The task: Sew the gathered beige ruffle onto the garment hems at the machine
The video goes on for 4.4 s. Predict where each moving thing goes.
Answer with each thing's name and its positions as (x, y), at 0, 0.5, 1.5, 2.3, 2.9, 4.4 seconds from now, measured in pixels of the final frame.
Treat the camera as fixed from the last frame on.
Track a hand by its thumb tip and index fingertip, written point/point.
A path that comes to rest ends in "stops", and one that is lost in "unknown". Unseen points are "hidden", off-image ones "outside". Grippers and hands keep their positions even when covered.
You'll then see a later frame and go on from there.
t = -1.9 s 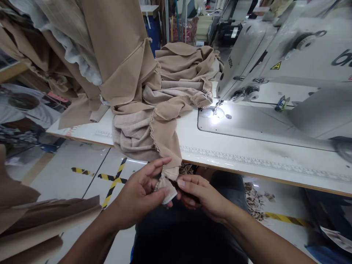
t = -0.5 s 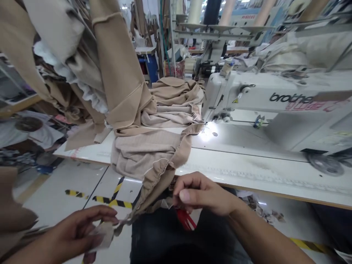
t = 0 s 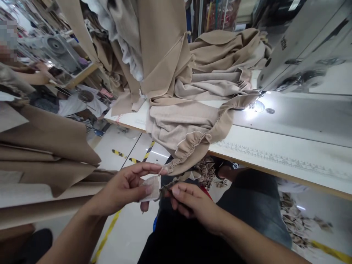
beige garment with ruffled hem: (179, 110) (173, 116) (178, 87) (179, 63) (200, 73) (203, 70)
gathered beige ruffle strip: (181, 178) (164, 194) (176, 171) stops
red and black thread snips: (169, 188) (175, 181) (216, 110) (220, 137) (222, 147) hidden
left hand: (154, 188)/(161, 170) (146, 203)/(158, 173) (200, 136)/(195, 130) (212, 128)/(211, 111) (224, 142)/(232, 125) (240, 153)/(243, 128)
right hand: (171, 187)/(170, 202) (182, 182)/(178, 189) (221, 103)/(216, 105) (239, 115)/(218, 136) (244, 138)/(239, 157) (238, 137)/(235, 154)

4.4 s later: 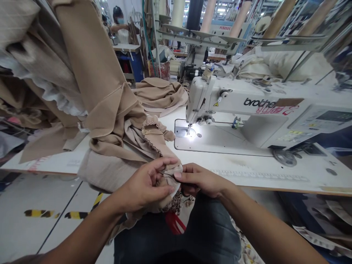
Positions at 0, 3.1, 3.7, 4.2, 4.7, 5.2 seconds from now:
beige garment with ruffled hem: (121, 139) (134, 19) stops
beige garment with plain hem: hidden (1, 131) (59, 139) (107, 146) (112, 148) (110, 140)
red and black thread snips: hidden hidden (230, 152) (230, 152) (236, 139) (248, 141)
left hand: (177, 188)/(180, 161) (142, 158)/(140, 155) unknown

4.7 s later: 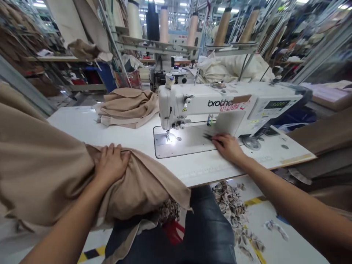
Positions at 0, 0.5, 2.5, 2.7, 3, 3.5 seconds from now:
beige garment with plain hem: (83, 180) (76, 172) (135, 164) (127, 164) (127, 157) (130, 163)
red and black thread snips: (212, 138) (223, 138) stops
left hand: (127, 152)/(120, 146) (116, 137)/(106, 138) unknown
right hand: (214, 140)/(210, 140) (159, 196)/(163, 187) (186, 148)/(186, 152) (170, 147)/(176, 145) (176, 138)/(180, 138) (169, 194)/(164, 166)

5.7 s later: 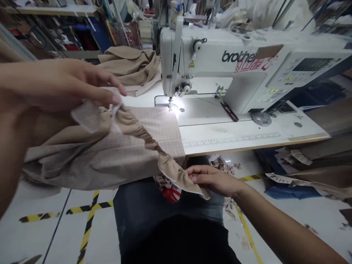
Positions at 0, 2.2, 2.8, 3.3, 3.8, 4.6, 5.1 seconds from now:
beige garment with plain hem: (93, 154) (93, 154) (93, 154) (93, 154) (113, 126) (124, 127) (124, 124)
gathered beige ruffle strip: (153, 145) (148, 150) (166, 143) (177, 127) (174, 133) (177, 132) (180, 133)
right hand: (190, 180)/(184, 179) (192, 176)/(185, 166) (164, 125)/(162, 131) (165, 121)/(166, 120) (177, 117)/(183, 122) (173, 109)/(174, 110) (172, 111)/(178, 109)

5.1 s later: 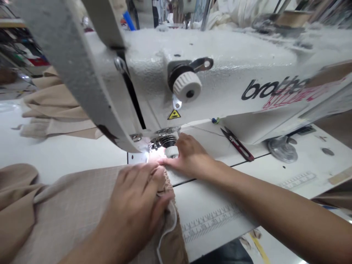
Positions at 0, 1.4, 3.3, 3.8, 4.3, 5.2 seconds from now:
beige garment with plain hem: (66, 213) (63, 205) (36, 258) (36, 258) (36, 258) (72, 208)
gathered beige ruffle strip: (173, 216) (164, 209) (162, 259) outside (158, 224) (158, 215)
left hand: (164, 186)/(163, 171) (156, 178)/(154, 160) unknown
right hand: (157, 160)/(165, 154) (165, 150)/(166, 147) (160, 251)/(146, 207) (189, 257)/(170, 227) (179, 262)/(164, 229) (169, 226)/(159, 203)

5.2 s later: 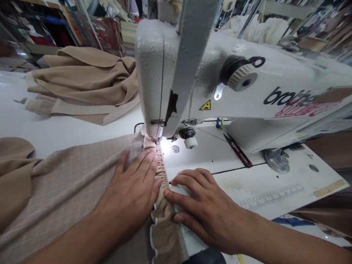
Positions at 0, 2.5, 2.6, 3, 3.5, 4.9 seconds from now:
beige garment with plain hem: (71, 191) (44, 219) (44, 218) (62, 189) (73, 179) (36, 209)
gathered beige ruffle strip: (163, 205) (172, 216) (169, 207) (164, 206) (160, 198) (156, 229)
left hand: (159, 177)/(161, 158) outside/(198, 245) outside/(198, 245) (157, 177)/(157, 156) (158, 173)/(158, 153) unknown
right hand: (174, 216)/(163, 194) (183, 212)/(169, 196) (182, 213)/(169, 196) (174, 208)/(165, 190) (168, 190)/(161, 174) (170, 193)/(154, 172)

